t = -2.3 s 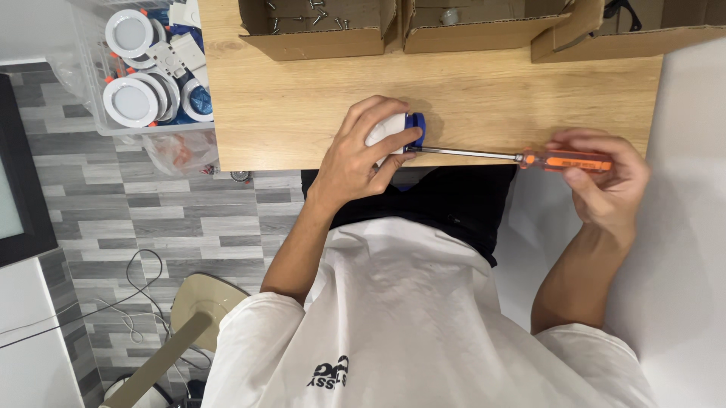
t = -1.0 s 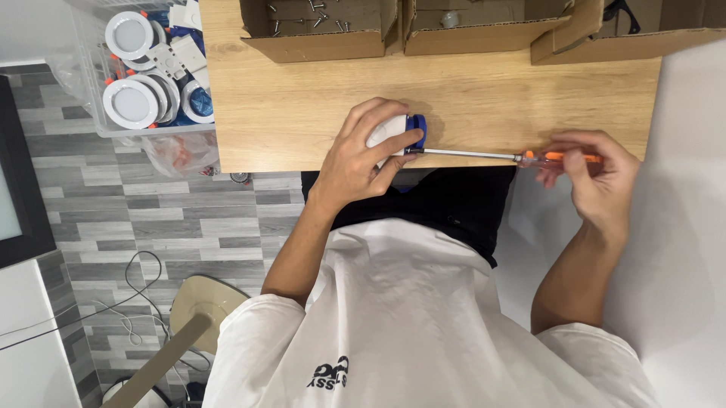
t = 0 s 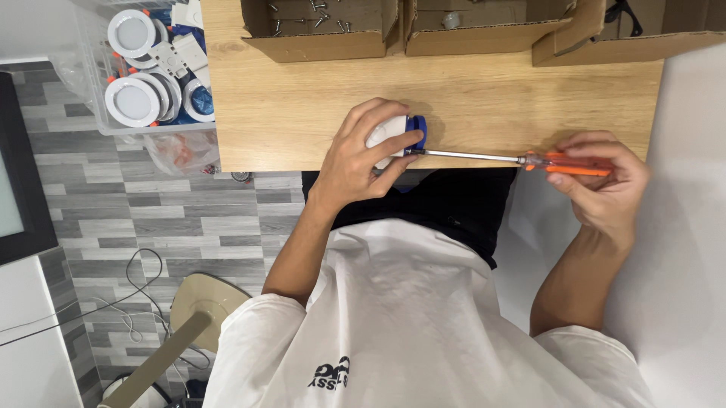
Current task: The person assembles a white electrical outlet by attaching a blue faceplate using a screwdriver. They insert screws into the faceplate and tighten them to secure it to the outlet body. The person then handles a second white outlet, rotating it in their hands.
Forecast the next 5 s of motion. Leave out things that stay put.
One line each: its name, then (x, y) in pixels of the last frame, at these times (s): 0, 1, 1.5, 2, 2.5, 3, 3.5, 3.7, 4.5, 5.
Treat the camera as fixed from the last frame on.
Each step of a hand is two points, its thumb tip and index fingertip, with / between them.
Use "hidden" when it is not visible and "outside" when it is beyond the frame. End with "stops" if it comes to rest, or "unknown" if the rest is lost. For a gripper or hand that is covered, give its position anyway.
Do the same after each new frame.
orange-handled screwdriver: (523, 160) (524, 162) (538, 162) (555, 163) (556, 156) (544, 154) (524, 162) (521, 162) (519, 173) (514, 172)
blue socket faceplate with flip lid: (417, 130) (417, 130) (415, 134) (409, 137) (409, 137) (408, 123) (404, 129) stops
small metal screw: hidden (409, 151) (413, 153) (342, 47) hidden hidden hidden hidden hidden hidden
left hand: (417, 150)/(419, 136) (405, 148)/(416, 136) (410, 148)/(413, 152) (342, 54)/(332, 50) (386, 113)/(371, 87) (412, 139)/(398, 117) (407, 153)/(405, 136) (400, 150)/(403, 139) (389, 146)/(397, 141) (394, 149)/(403, 142)
right hand: (547, 177)/(573, 153) (565, 167)/(566, 154) (571, 176)/(588, 171) (589, 182)/(607, 183) (584, 185)/(603, 172) (605, 164)/(608, 158) (580, 171)/(585, 162) (575, 169)/(580, 164) (573, 175)/(569, 176) (568, 159)/(541, 195)

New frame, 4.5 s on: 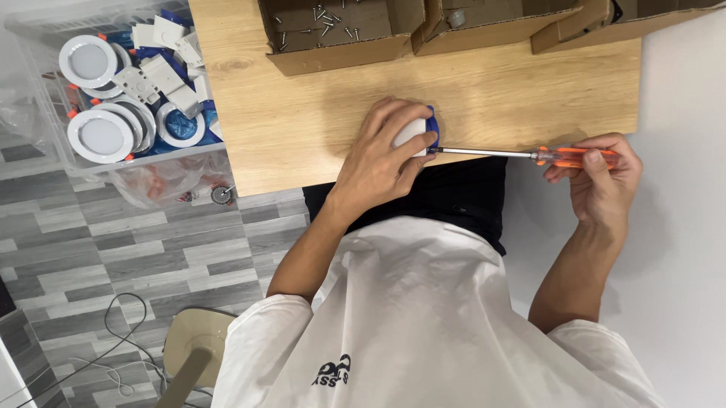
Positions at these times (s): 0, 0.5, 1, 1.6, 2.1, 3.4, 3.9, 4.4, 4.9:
orange-handled screwdriver: (533, 155) (527, 155) (520, 148) (526, 144) (531, 140) stops
white outlet body: (411, 134) (412, 134) (417, 136) (425, 137) stops
blue socket faceplate with flip lid: (433, 128) (437, 129) (444, 130) (452, 133) stops
left hand: (423, 146)/(432, 140) (427, 148)/(437, 140) (437, 150)/(446, 142) (451, 150)/(451, 140) (455, 153)/(453, 144) (454, 154)/(451, 143) (449, 152)/(451, 143) (450, 153)/(450, 144) (440, 156)/(449, 146)
right hand: (588, 150)/(580, 151) (580, 136)/(555, 173) (556, 160)/(555, 136) (576, 126)/(560, 132) (563, 142)/(567, 124) (569, 125)/(569, 123) (572, 122)/(564, 124) (586, 120)/(563, 126) (580, 132)/(564, 121)

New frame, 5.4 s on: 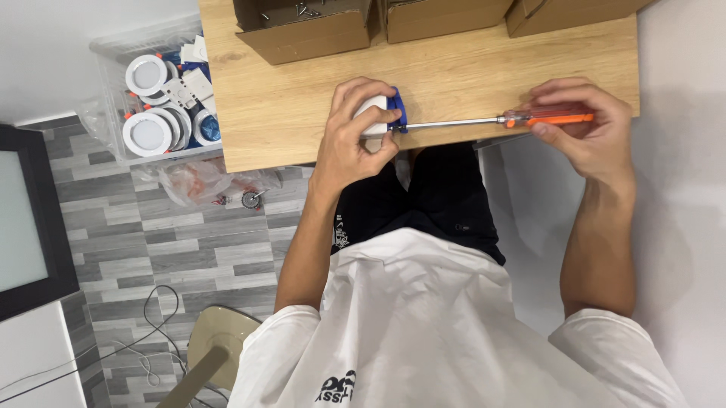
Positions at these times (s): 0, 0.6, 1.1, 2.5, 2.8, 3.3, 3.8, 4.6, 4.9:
orange-handled screwdriver: (500, 119) (501, 120) (502, 118) (526, 126) (512, 93) (476, 89) stops
blue socket faceplate with flip lid: (397, 109) (397, 108) (398, 109) (397, 111) (400, 119) (400, 119) (396, 114) (363, 131) (396, 180)
small metal screw: (392, 127) (393, 127) (393, 127) (403, 130) (342, 43) hidden hidden hidden hidden
left hand: (389, 131)/(397, 118) (386, 131)/(397, 119) (387, 131)/(396, 120) (404, 128)/(398, 133) (334, 53)/(333, 48) (389, 78)/(382, 64) (399, 143)/(413, 91) (382, 165)/(359, 109) (401, 214)/(387, 152)
right hand: (530, 127)/(541, 102) (550, 101)/(540, 97) (540, 121)/(549, 104) (576, 123)/(586, 116) (543, 93)/(554, 88) (498, 101)/(507, 89) (496, 102)/(498, 97) (501, 102)/(512, 88) (457, 157)/(456, 140)

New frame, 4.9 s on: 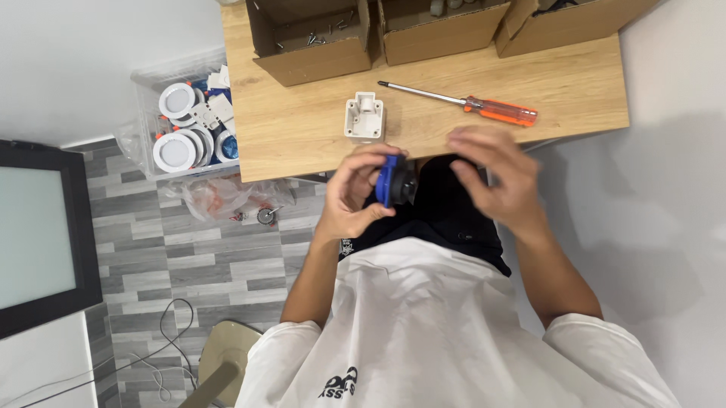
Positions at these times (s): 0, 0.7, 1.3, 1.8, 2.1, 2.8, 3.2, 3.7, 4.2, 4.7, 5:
orange-handled screwdriver: (465, 103) (465, 103) (465, 103) (465, 103) (456, 108) (432, 203) (430, 204) (424, 207) (420, 208) (418, 217) (421, 215)
blue socket faceplate with flip lid: (392, 181) (403, 200) (338, 195) (363, 198) (372, 196) (376, 189) (379, 191) (376, 191) (370, 190) stops
black rubber gasket: (400, 181) (411, 198) (484, 140) hidden hidden hidden hidden hidden hidden hidden hidden
left hand: (398, 213)/(385, 157) (410, 228)/(406, 181) (333, 218)/(327, 174) (336, 186)/(364, 179) (350, 187)/(378, 175) (353, 181)/(380, 169) (359, 182)/(383, 172) (361, 179)/(381, 174) (349, 180)/(373, 172) stops
right hand: (449, 160)/(448, 144) (422, 180)/(414, 181) (515, 134)/(513, 137) (488, 74)/(488, 77) (460, 108)/(458, 103) (451, 211)/(432, 203) (451, 210)/(431, 204) (440, 215)/(423, 208) (438, 214)/(419, 208) (432, 224)/(415, 214) (434, 224)/(418, 211)

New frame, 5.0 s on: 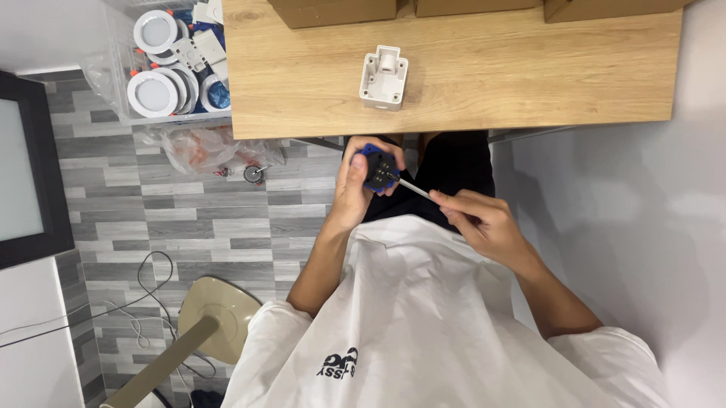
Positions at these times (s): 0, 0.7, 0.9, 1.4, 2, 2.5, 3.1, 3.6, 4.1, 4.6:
orange-handled screwdriver: (437, 199) (437, 208) (435, 212) (506, 138) (506, 71) (520, 73) stops
blue socket faceplate with flip lid: (380, 169) (387, 172) (386, 173) (347, 157) (374, 169) (397, 167) (398, 181) (412, 183) (415, 186) (405, 190)
left hand: (357, 154)/(386, 149) (364, 157)/(393, 153) (367, 157)/(394, 153) (320, 157)/(347, 137) (385, 195)/(365, 148) (403, 189)/(391, 134) (369, 156)/(415, 148) (377, 162)/(421, 143) (388, 164)/(438, 169) (372, 164)/(422, 146)
right hand: (446, 208)/(431, 193) (446, 215)/(429, 203) (445, 218)/(429, 207) (514, 143)/(504, 135) (506, 67)/(498, 66) (408, 194)/(407, 157) (397, 200)/(395, 176) (419, 198)/(425, 174) (451, 145)/(446, 145) (405, 206)/(418, 174)

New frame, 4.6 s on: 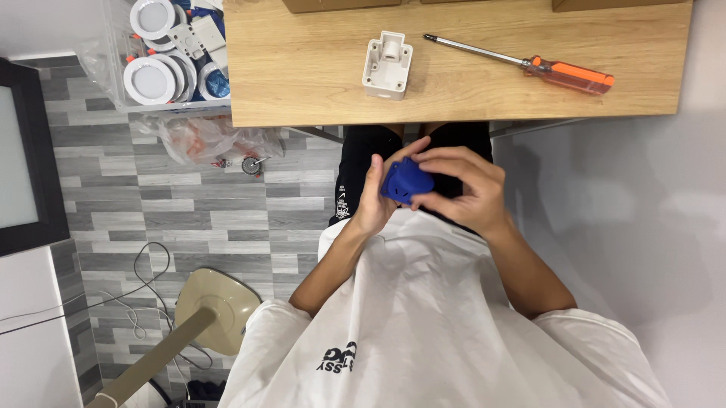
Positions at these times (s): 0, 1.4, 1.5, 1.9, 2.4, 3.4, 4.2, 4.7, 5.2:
blue socket faceplate with flip lid: (406, 181) (407, 174) (409, 176) (413, 179) (423, 169) (425, 166) (428, 163) hidden hidden
left hand: (373, 155)/(424, 138) (392, 172)/(405, 146) (403, 181)/(402, 144) (433, 203)/(405, 150) (411, 182)/(402, 140) (405, 180)/(406, 141) (428, 184)/(431, 144) unknown
right hand: (407, 197)/(420, 165) (410, 195)/(424, 157) (417, 192)/(429, 155) (434, 180)/(433, 152) (441, 173)/(440, 159) (433, 177)/(444, 156) (431, 177)/(440, 149) (421, 189)/(426, 163) (415, 190)/(415, 177)

